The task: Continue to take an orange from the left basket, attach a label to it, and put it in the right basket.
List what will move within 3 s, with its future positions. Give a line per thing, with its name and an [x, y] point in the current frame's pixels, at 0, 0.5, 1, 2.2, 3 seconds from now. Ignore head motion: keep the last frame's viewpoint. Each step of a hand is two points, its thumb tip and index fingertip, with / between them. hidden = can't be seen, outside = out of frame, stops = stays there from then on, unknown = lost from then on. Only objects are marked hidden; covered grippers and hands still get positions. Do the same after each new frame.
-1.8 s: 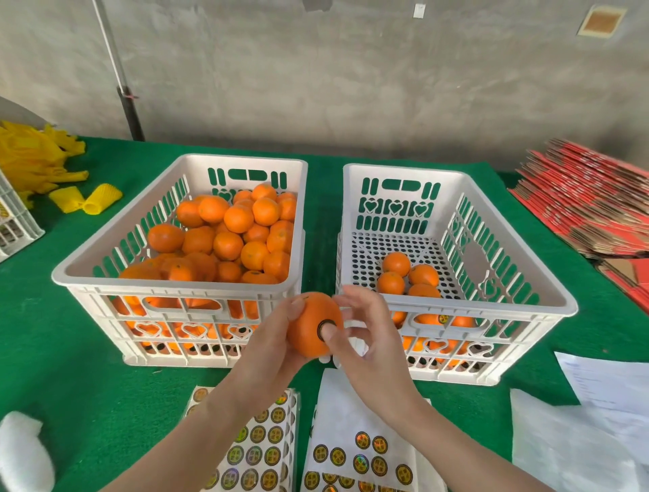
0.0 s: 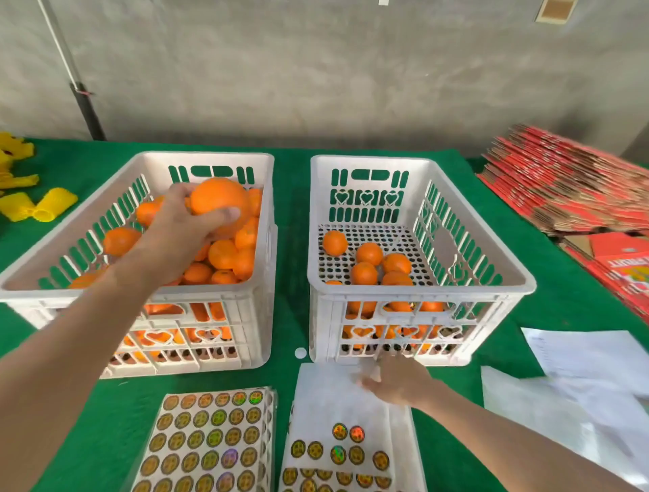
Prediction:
orange: [220, 203] [309, 385] [297, 393] [299, 356] [293, 331]
white sheet of round stickers: [343, 421] [342, 401] [340, 408] [340, 443] [340, 443]
round holographic sticker: hidden hidden hidden [326, 274] [307, 329]
left hand: [243, 208]/[213, 185] [317, 385]/[314, 378] [303, 419]/[319, 386] [265, 326]/[316, 338] [282, 311]/[306, 304]
right hand: [354, 374]/[380, 362] [358, 363]/[352, 360] [343, 393]/[349, 366] [299, 386]/[327, 280] [310, 313]/[310, 323]

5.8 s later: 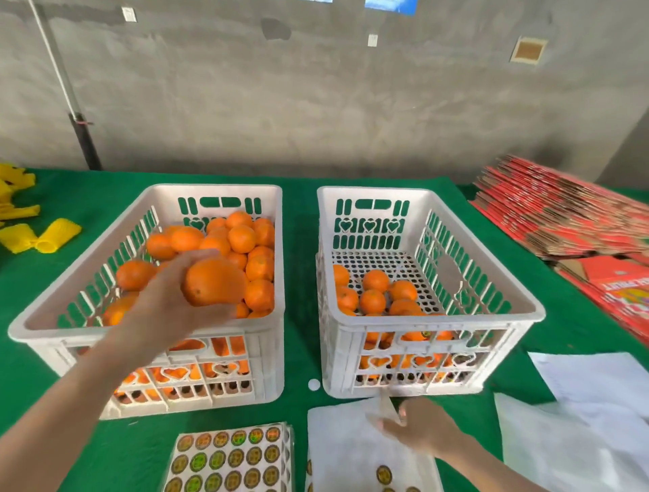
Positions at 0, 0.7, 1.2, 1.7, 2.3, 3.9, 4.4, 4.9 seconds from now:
orange: [214, 282] [321, 435] [300, 427] [302, 423] [310, 371] [360, 245] [353, 261] [352, 252]
white sheet of round stickers: [360, 451] [356, 433] [335, 431] [343, 441] [342, 429] stops
round holographic sticker: [383, 474] [381, 455] [361, 451] [357, 442] [349, 355] [361, 240] [359, 245] [356, 252]
left hand: [242, 312]/[222, 256] [333, 447]/[330, 425] [310, 435]/[319, 411] [311, 436]/[319, 411] [325, 398]/[314, 332] [258, 294]/[252, 278] [259, 311]/[253, 301] [263, 261]/[255, 247]
right hand: [370, 414]/[408, 426] [380, 389]/[376, 390] [351, 460]/[344, 438] [360, 437]/[358, 443] [348, 348]/[342, 351] [355, 255]/[363, 230] [356, 274]/[357, 241] [307, 240]/[301, 225]

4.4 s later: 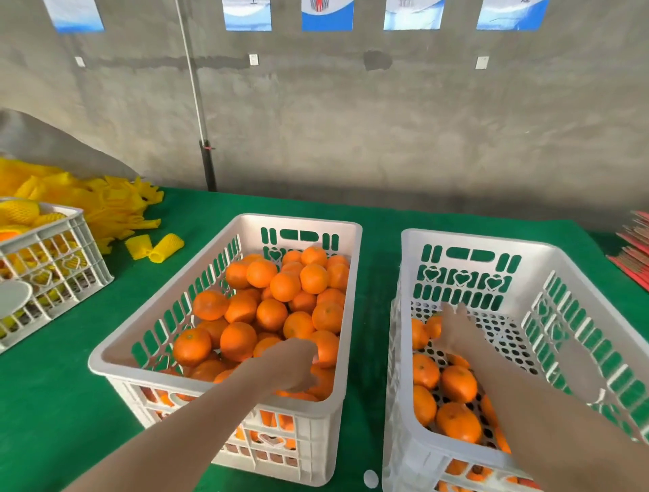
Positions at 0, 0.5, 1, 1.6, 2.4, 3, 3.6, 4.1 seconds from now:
orange: [437, 326] [432, 310] stops
orange: hidden hidden [304, 273] outside outside outside outside outside
round holographic sticker: [444, 309] [439, 317] [433, 328] stops
round holographic sticker: hidden hidden hidden outside outside outside [442, 487] [508, 477]
left hand: [317, 374]/[312, 358] [329, 314]/[323, 295] [323, 294]/[293, 253] outside outside outside outside outside/[421, 461]
right hand: [438, 340]/[444, 299] [381, 306]/[377, 286] [393, 454]/[381, 441] outside outside outside outside/[435, 484] outside/[494, 477]

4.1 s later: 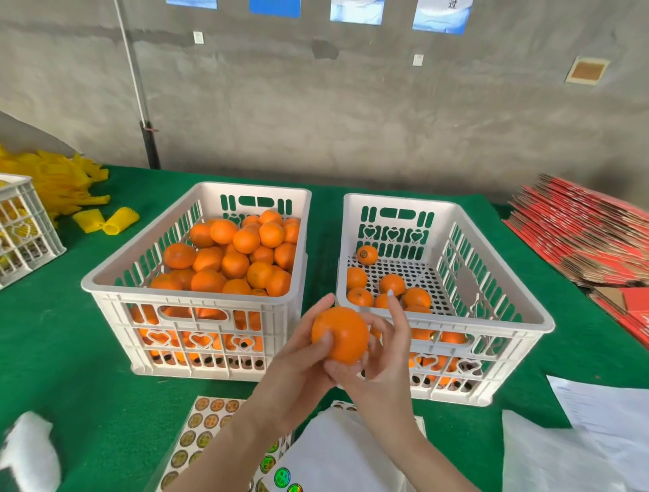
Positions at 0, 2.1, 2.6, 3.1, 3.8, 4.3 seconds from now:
orange: [340, 335] hidden [415, 281] stops
orange: hidden hidden hidden [233, 296] [310, 358] [297, 386]
white sheet of round stickers: [330, 456] [330, 456] [330, 456] [330, 456] [333, 470] [344, 428]
left hand: [347, 343]/[345, 299] [306, 259]/[299, 256] [239, 273]/[240, 272] [238, 282]/[235, 277] [315, 384]/[320, 342] [304, 391]/[312, 384]

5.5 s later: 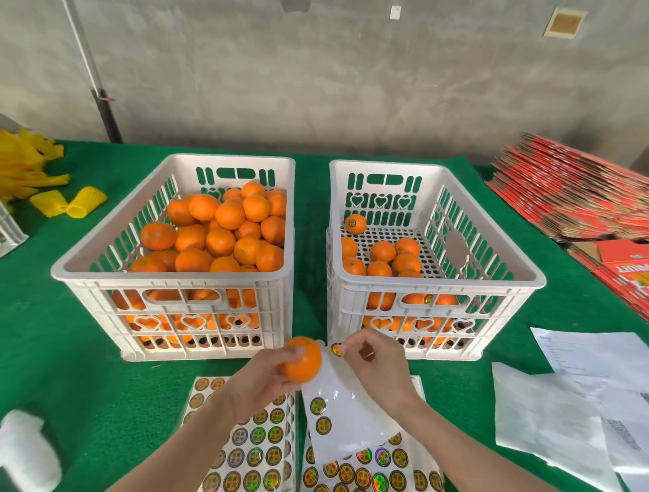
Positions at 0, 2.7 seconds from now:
orange: [300, 359] [430, 264]
left hand: [311, 356]/[312, 346] [300, 322]/[319, 323]
right hand: [342, 347]/[341, 355] [411, 249]/[411, 234]

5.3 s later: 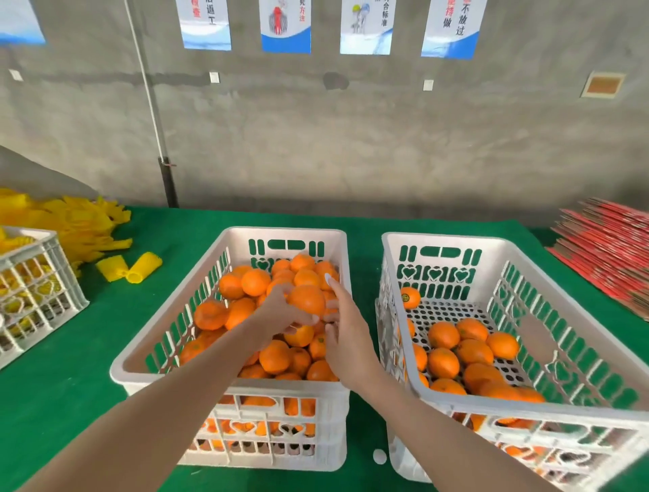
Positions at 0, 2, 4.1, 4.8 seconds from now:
orange: [306, 301] [519, 372] hidden hidden
left hand: [310, 313]/[305, 295] [441, 365]/[453, 349] [247, 291]/[258, 270] [242, 294]/[260, 267]
right hand: [327, 323]/[324, 274] [523, 361]/[511, 351] [292, 290]/[281, 262] [307, 329]/[288, 308]

